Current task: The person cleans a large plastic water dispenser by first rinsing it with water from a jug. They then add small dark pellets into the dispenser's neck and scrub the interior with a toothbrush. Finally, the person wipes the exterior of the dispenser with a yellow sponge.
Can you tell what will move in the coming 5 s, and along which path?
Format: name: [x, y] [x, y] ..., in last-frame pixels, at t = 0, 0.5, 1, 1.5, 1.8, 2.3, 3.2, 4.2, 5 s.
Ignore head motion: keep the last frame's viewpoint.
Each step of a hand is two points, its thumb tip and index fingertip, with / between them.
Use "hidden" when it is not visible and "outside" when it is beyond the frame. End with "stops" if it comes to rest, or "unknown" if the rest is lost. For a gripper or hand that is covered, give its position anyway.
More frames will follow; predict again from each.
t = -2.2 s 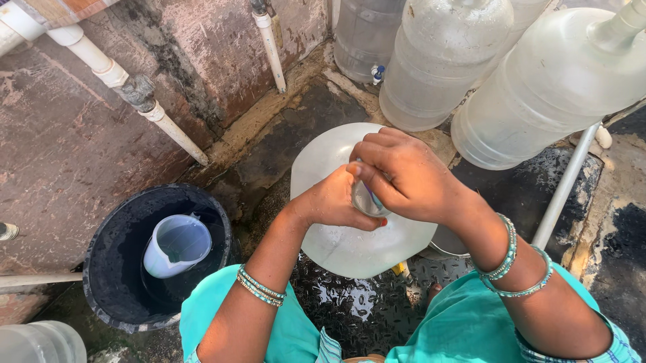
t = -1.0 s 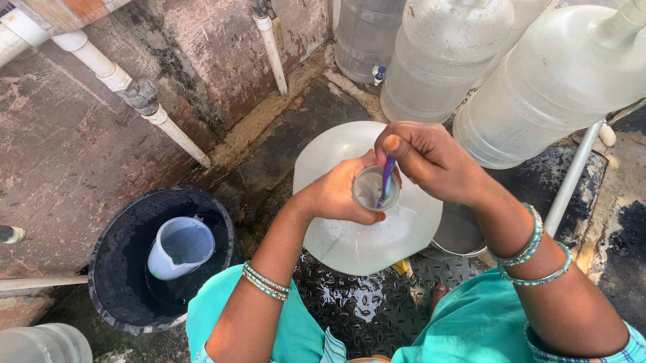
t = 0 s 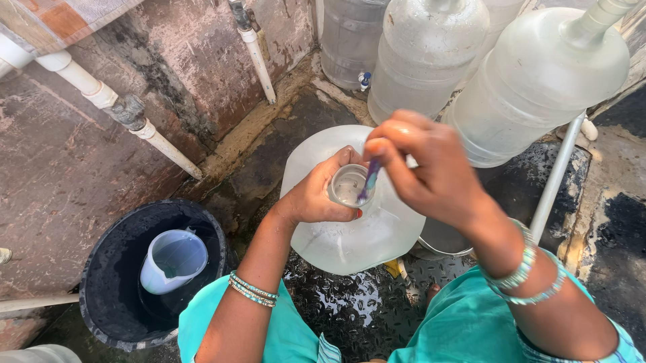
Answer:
purple and teal toothbrush: [371, 176] [367, 177] [360, 194] [354, 166] [345, 180] [359, 173] [395, 144] [408, 151] [365, 181]
left hand: [355, 218]/[370, 168] [351, 215]/[366, 159] [348, 220]/[361, 174] [375, 188]/[346, 144] [362, 212]/[358, 141] [364, 225]/[352, 144] [368, 198]/[353, 145] [360, 211]/[359, 148] [350, 211]/[359, 151]
right hand: [367, 139]/[365, 146] [354, 146]/[354, 150] [338, 157]/[342, 161] [352, 146]/[354, 144] [343, 157]/[349, 154] [352, 129]/[364, 144] [436, 104]/[423, 115] [442, 106]/[440, 130] [353, 142]/[362, 150]

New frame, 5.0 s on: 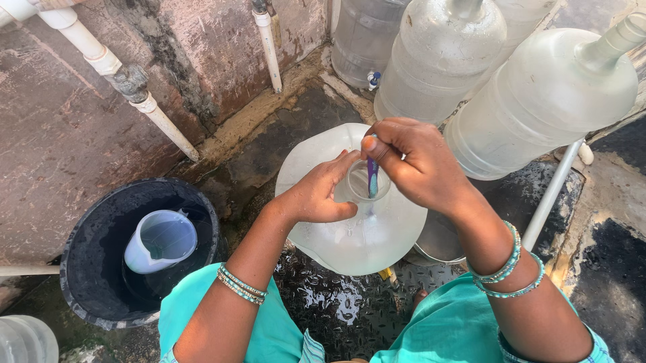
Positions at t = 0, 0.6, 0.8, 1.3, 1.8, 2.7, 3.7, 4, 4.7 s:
purple and teal toothbrush: [372, 179] [362, 193] [360, 178] [376, 184] [385, 191] [375, 170] [368, 183] [412, 164] [388, 170]
left hand: [350, 209]/[366, 149] [343, 216]/[363, 169] [352, 230]/[372, 194] [366, 221]/[381, 163] [366, 227]/[387, 173] [382, 210]/[356, 139] [364, 213]/[356, 156] [353, 224]/[360, 169] [366, 223]/[369, 167]
right hand: [365, 138]/[373, 147] [354, 157]/[363, 163] [365, 185]/[364, 181] [387, 136]/[377, 156] [396, 146]/[388, 169] [376, 133]/[377, 149] [369, 147]/[374, 152] [438, 121]/[425, 144] [409, 129]/[405, 144]

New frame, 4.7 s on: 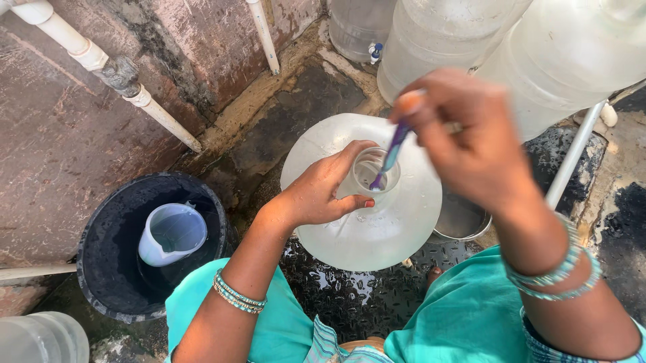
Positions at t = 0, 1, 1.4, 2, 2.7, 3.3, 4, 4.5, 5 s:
large translucent plastic water dispenser jug: [361, 192] [362, 195] [366, 203] [373, 201] [371, 199] [366, 187] [364, 193] stops
purple and teal toothbrush: [393, 151] [424, 156] [381, 188] [386, 184] [397, 176] [387, 157] [420, 153] [399, 151] [391, 156]
left hand: [373, 207]/[373, 148] [368, 218]/[378, 154] [363, 227]/[373, 182] [384, 224]/[391, 170] [387, 219]/[393, 156] [393, 210]/[372, 130] [376, 214]/[373, 151] [370, 213]/[370, 153] [368, 212]/[370, 153]
right hand: [413, 105]/[410, 121] [452, 121]/[435, 133] [368, 164]/[376, 166] [378, 141]/[382, 154] [392, 125]/[389, 150] [382, 111]/[380, 134] [456, 97]/[430, 130] [421, 96]/[402, 122] [394, 108]/[390, 127]

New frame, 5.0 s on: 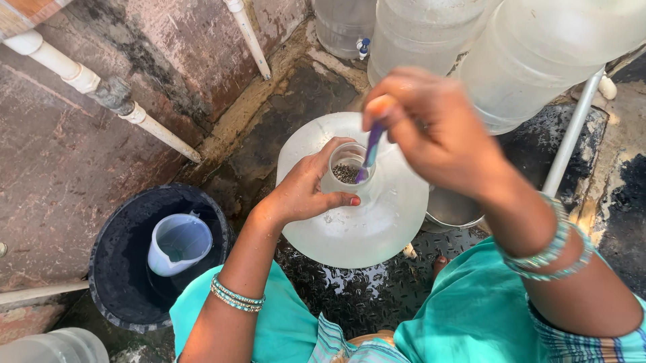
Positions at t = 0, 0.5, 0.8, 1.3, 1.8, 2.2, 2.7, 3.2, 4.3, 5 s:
large translucent plastic water dispenser jug: [352, 189] [353, 191] [356, 194] [359, 198] [355, 187] [355, 191] [344, 175] [344, 185] [342, 183] [339, 183]
purple and teal toothbrush: [371, 149] [361, 163] [368, 166] [370, 159] [371, 153] [384, 173] [361, 147] [370, 155] [384, 152] [427, 148]
left hand: [362, 207]/[359, 149] [360, 209]/[357, 142] [361, 215]/[364, 150] [366, 229]/[372, 189] [371, 206]/[373, 143] [369, 212]/[375, 141] [378, 173]/[354, 125] [387, 194]/[374, 141] [366, 168]/[377, 146] [357, 165]/[371, 150]
right hand: [368, 102]/[368, 122] [344, 119]/[351, 136] [355, 117]/[368, 134] [362, 191]/[367, 184] [394, 103]/[379, 126] [383, 127]/[383, 150] [363, 135]/[360, 131] [366, 111]/[363, 131] [391, 119]/[390, 130] [462, 118]/[451, 138]

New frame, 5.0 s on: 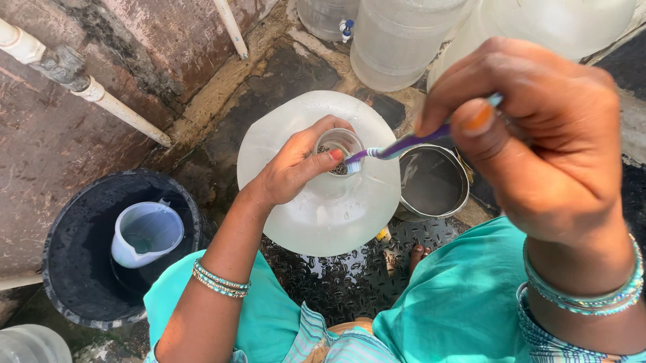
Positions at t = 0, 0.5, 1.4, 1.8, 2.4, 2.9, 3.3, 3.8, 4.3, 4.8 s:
large translucent plastic water dispenser jug: [320, 172] [322, 177] [327, 180] [327, 180] [338, 188] [332, 184] [336, 187] [333, 186] [335, 184] [334, 176]
purple and teal toothbrush: [416, 139] [413, 164] [353, 171] [357, 170] [360, 183] [354, 165] [355, 183] [352, 187] [364, 171] [378, 147]
left hand: [339, 155]/[354, 139] [327, 174]/[353, 154] [335, 180]/[356, 151] [332, 182]/[355, 160] [354, 198]/[366, 178] [342, 188]/[369, 157] [344, 197]/[358, 181] [345, 191]/[360, 171] [362, 194]/[375, 154] [387, 198]/[348, 133]
right hand: [456, 107]/[440, 129] [441, 137]/[429, 152] [330, 138]/[343, 147] [344, 149]/[355, 155] [336, 156]/[354, 163] [351, 122]/[353, 146] [335, 155]/[350, 162] [347, 162]/[353, 164] [367, 149]/[372, 151] [399, 101]/[385, 119]

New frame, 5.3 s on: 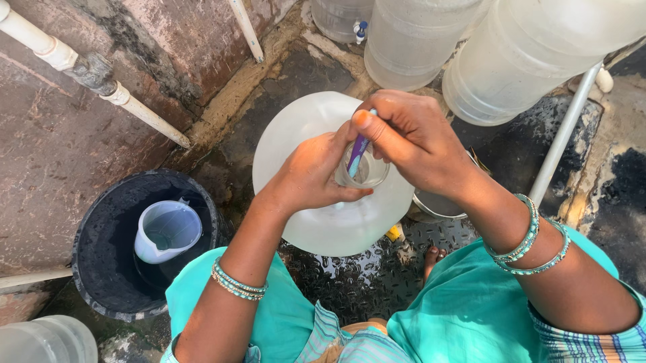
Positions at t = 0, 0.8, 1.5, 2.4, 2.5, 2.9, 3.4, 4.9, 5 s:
purple and teal toothbrush: [357, 153] [362, 150] [385, 136] [371, 152] [376, 151] [410, 171] [361, 151] [422, 148] [429, 155]
left hand: [366, 190]/[357, 115] [364, 217]/[356, 103] [360, 196]/[363, 116] [367, 195]/[369, 137] [372, 196]/[369, 139] [371, 182]/[362, 129] [372, 193]/[364, 140] [376, 200]/[369, 141] [378, 202]/[370, 139]
right hand: [363, 119]/[364, 137] [365, 105]/[372, 126] [420, 76]/[406, 104] [387, 114]/[383, 133] [390, 112]/[387, 132] [440, 122]/[435, 144] [378, 140]/[376, 140] [455, 106]/[429, 124] [469, 118]/[446, 132]

